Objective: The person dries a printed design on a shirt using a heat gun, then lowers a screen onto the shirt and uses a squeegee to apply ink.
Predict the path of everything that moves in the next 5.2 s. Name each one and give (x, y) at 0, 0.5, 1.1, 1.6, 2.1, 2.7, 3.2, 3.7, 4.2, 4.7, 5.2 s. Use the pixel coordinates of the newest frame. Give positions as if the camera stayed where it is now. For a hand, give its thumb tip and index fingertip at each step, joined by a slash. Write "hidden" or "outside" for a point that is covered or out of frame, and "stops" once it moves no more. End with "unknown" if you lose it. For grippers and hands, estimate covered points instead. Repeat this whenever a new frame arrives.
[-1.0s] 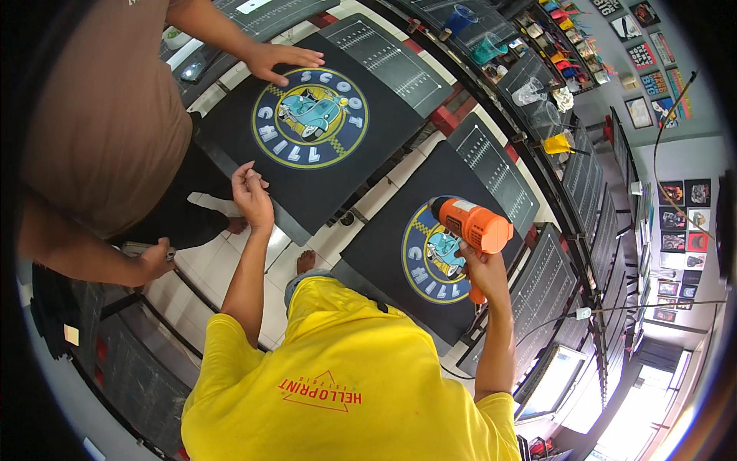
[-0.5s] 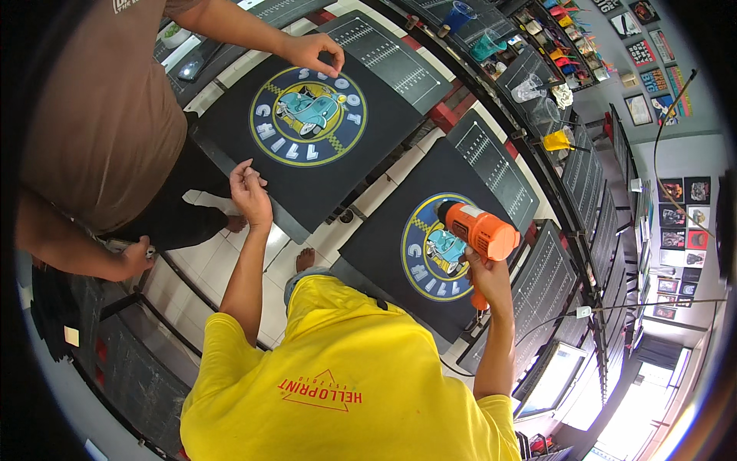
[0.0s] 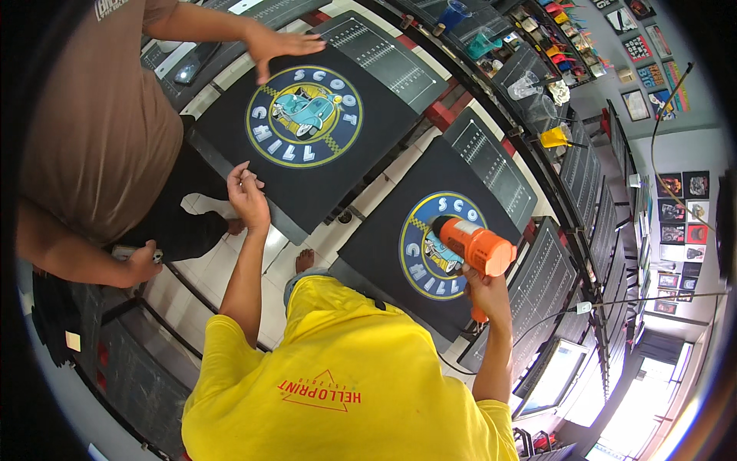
orange heat gun: (474, 245) (465, 255) (463, 255) (459, 252) (458, 246) (454, 245) (448, 245) (459, 257) (470, 256) (464, 267) (460, 273)
right hand: (461, 269)/(466, 258) (455, 278)/(459, 266) (448, 281)/(456, 268) (447, 278)/(453, 264) (446, 270)/(451, 259) (446, 268)/(451, 253) (442, 270)/(446, 252) (449, 281)/(456, 264) (454, 281)/(461, 269) (450, 294)/(458, 277) (444, 302)/(454, 280)

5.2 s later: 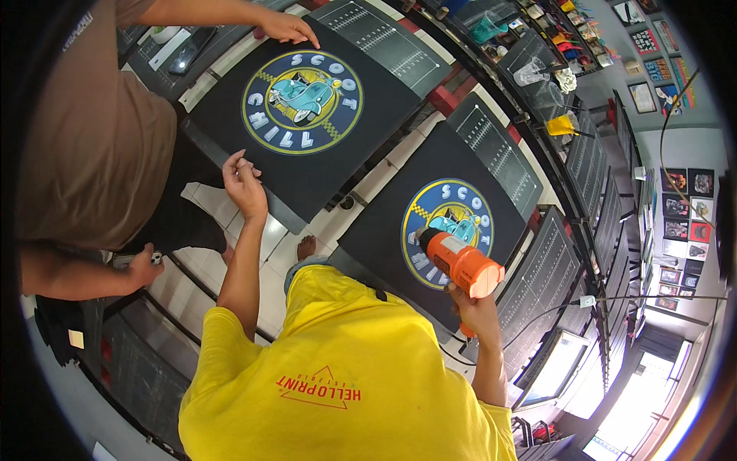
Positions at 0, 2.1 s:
orange heat gun: (463, 263) (454, 290)
right hand: (446, 293)/(457, 271) (442, 315)/(452, 295)

